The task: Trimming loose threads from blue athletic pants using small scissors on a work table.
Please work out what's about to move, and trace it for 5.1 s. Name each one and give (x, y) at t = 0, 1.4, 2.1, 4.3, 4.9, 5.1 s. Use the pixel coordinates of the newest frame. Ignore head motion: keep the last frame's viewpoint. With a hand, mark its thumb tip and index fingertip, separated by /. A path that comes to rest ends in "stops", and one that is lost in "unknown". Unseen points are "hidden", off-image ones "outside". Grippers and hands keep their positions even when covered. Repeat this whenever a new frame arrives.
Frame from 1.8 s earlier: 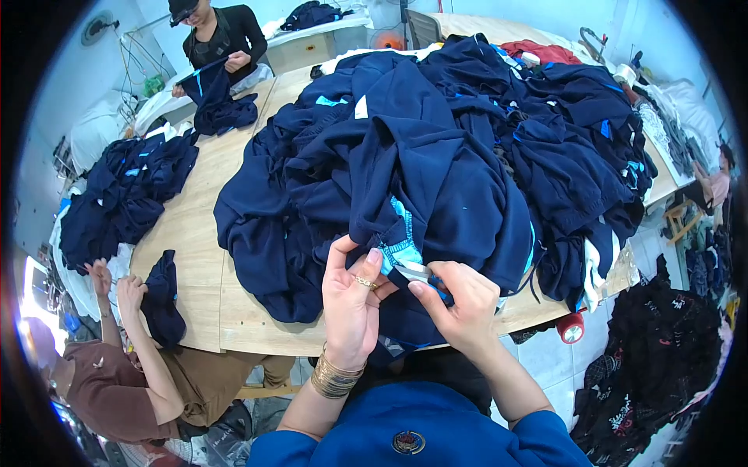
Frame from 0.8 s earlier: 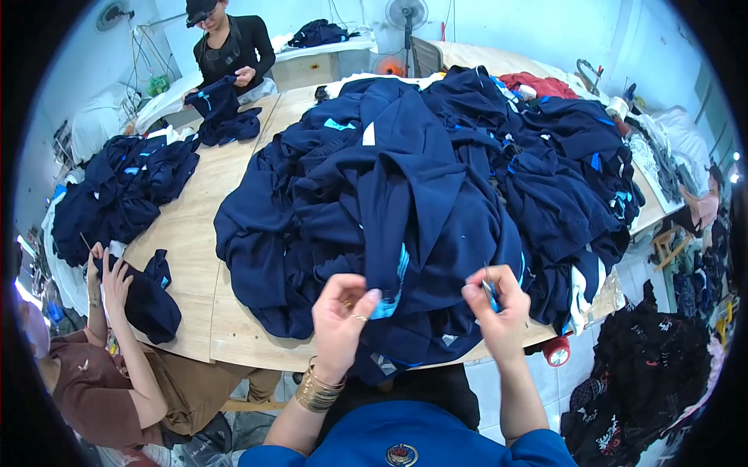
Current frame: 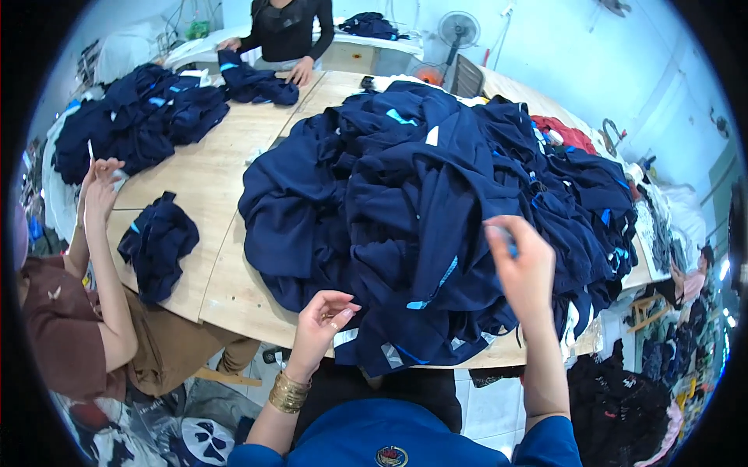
navy athletic pants with light blue trim: (450, 228) (569, 263) (591, 300) (468, 252) (454, 280) (463, 277)
small blue-handled thread snips: (512, 245) (672, 210) (672, 277) hidden (477, 308) (475, 313)
left hand: (352, 313)/(350, 299) (527, 259)/(544, 148) (536, 266)/(565, 163) (433, 269)/(432, 262) (416, 290)/(424, 283) (426, 293)/(431, 280)
right hand: (488, 239)/(491, 227) (656, 205)/(650, 199) (658, 278)/(655, 273) (514, 143)/(520, 123) (460, 313)/(474, 289) (459, 320)/(475, 301)

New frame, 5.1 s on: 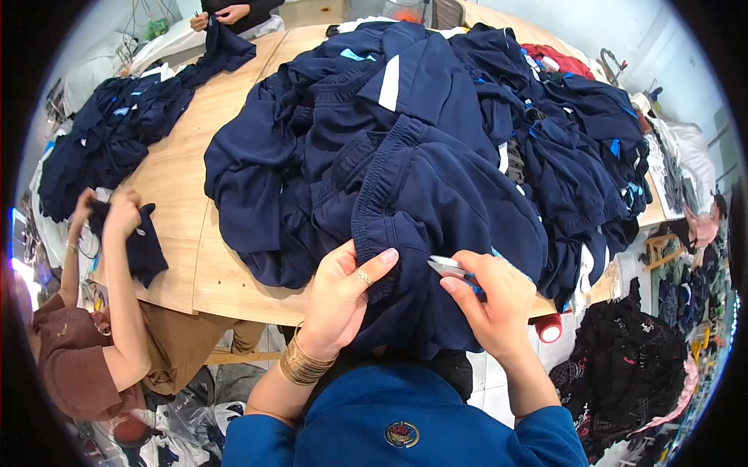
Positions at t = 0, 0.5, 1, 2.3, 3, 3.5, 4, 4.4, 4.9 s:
navy athletic pants with light blue trim: (438, 228) (440, 224) (442, 227) (448, 342) outside (402, 154) (385, 148) (387, 154) (378, 155)
small blue-handled thread snips: (458, 272) (438, 267) hidden (666, 305) (645, 111) (530, 276) (489, 231) (497, 248) (495, 248)
left hand: (392, 252)/(400, 235) (395, 259)/(398, 235) (398, 264)/(398, 237) (301, 389)/(304, 356) (248, 87)/(245, 62) (327, 261)/(322, 236) (324, 249)/(323, 226) (325, 265)/(323, 254) (330, 257)/(359, 247)

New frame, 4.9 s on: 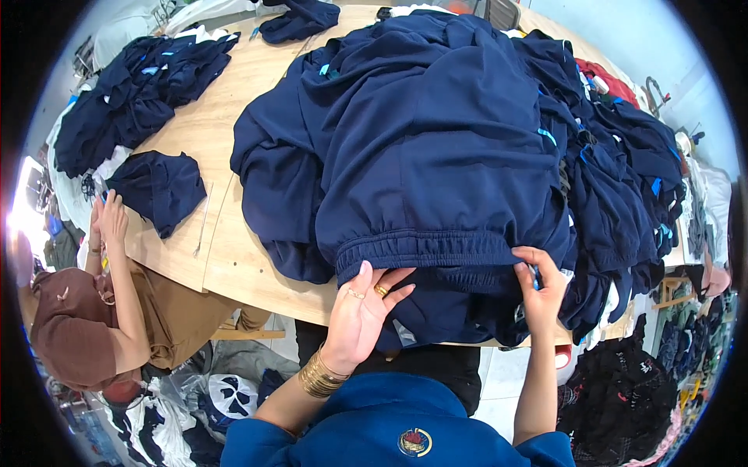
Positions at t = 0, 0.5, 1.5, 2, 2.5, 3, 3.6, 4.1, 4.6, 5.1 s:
small blue-handled thread snips: (534, 277) (531, 274) (528, 282) (461, 245) (456, 244) (457, 244) (454, 253) (455, 254) (451, 280) (452, 280)
left hand: (366, 264)/(397, 256) (352, 264)/(390, 269) (392, 247)/(389, 219) (389, 252)/(391, 226) (393, 261)/(381, 229) (396, 264)/(382, 229) (394, 264)/(381, 230) (395, 264)/(383, 232) (401, 271)/(391, 248) (407, 275)/(393, 242)
right hand: (517, 265)/(518, 256) (512, 262)/(513, 255) (501, 292)/(518, 246) (449, 256)/(462, 212) (447, 256)/(455, 212) (448, 255)/(456, 214) (446, 265)/(452, 221) (449, 264)/(457, 221) (429, 260)/(427, 245) (433, 255)/(431, 245)

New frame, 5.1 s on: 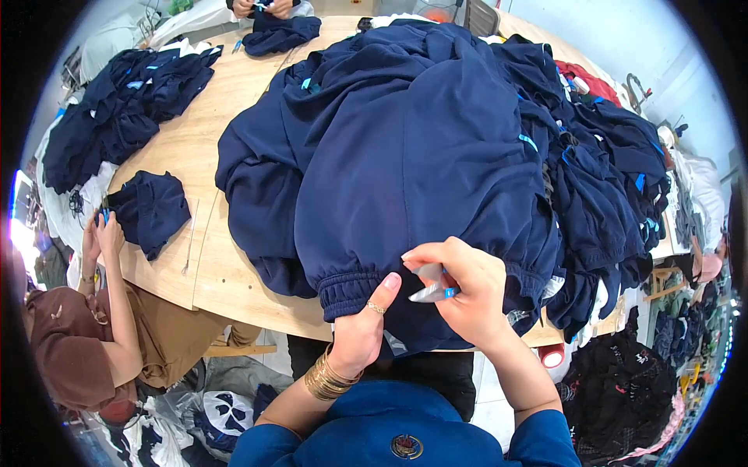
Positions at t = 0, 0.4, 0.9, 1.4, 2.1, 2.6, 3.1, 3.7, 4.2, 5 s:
navy athletic pants with light blue trim: (417, 181) (403, 178) (383, 158) (404, 171) (423, 184) (427, 185) (459, 195) (451, 162) (458, 163) (448, 173)
small blue-handled thread snips: (438, 287) (455, 264) (497, 231) (482, 252) (447, 297) (444, 297) (487, 354) (588, 208) (591, 220) (557, 244)
left hand: (394, 284)/(378, 252) (385, 274)/(383, 250) (401, 264)/(415, 259) (412, 271)/(422, 259) (388, 282)/(383, 256) (384, 281)/(382, 260) (359, 351)/(361, 319) (351, 188)/(359, 199) (385, 186)/(385, 197) (416, 336)/(422, 324)
right hand: (418, 264)/(416, 254) (414, 256)/(415, 243) (455, 227)/(462, 234) (445, 245)/(453, 253) (417, 284)/(416, 261) (431, 276)/(428, 263) (474, 337)/(478, 325) (570, 205)/(564, 210) (575, 212)/(568, 216) (543, 237)/(549, 236)

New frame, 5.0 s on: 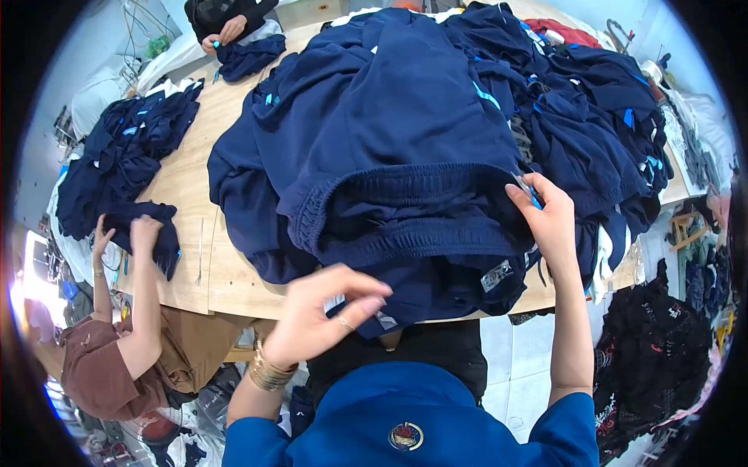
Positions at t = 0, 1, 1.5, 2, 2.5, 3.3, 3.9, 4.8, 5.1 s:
small blue-handled thread snips: (529, 193) (493, 197) (472, 235) (456, 234) (461, 209) (448, 259) (450, 260) (454, 253) (447, 251)
left hand: (373, 303)/(378, 289) (369, 182)/(363, 148) (379, 206)/(381, 217) (386, 220)/(392, 223) (398, 243)/(397, 243) (393, 236)/(392, 242) stops
right hand: (511, 188)/(521, 187) (472, 198)/(476, 175) (441, 235)/(443, 213) (419, 233)/(426, 215) (424, 216)/(425, 212) (434, 268)/(447, 238) (437, 267)/(450, 236) (434, 266)/(452, 240) (434, 260)/(446, 239)

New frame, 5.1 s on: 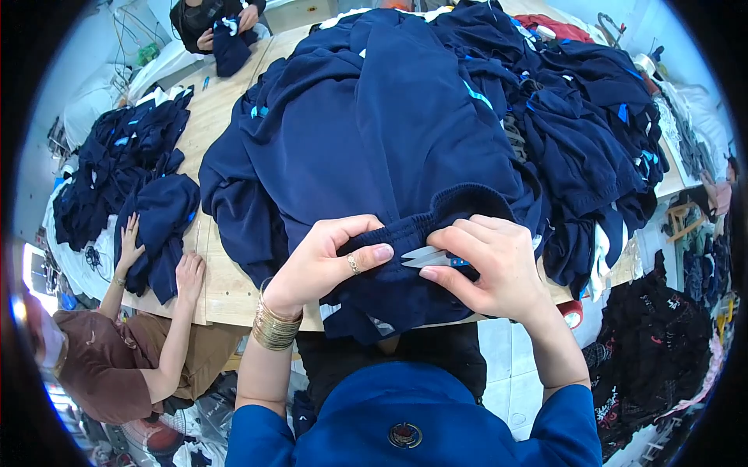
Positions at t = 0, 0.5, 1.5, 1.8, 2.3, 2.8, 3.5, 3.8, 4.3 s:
navy athletic pants with light blue trim: (388, 158) (386, 157) (341, 158) (344, 157) (343, 166) (348, 170) stops
small blue-handled thread snips: (442, 258) (434, 253) (498, 189) (443, 283) (436, 291) (441, 262) (444, 259) (435, 258) (441, 253)
left hand: (390, 249)/(386, 254) (385, 249)/(388, 244) (345, 252)/(357, 245) (362, 260)/(369, 257) (364, 264)/(375, 260) (364, 265)/(379, 260) (374, 264)/(385, 255) (374, 267)/(386, 257) (370, 254)/(376, 249)
right hand: (429, 268)/(440, 246) (424, 268)/(436, 246) (476, 210)/(483, 184) (405, 265)/(397, 249) (404, 265)/(396, 252) (417, 282)/(438, 241) (427, 270)/(447, 246) (421, 270)/(440, 249) (419, 273)/(431, 232)

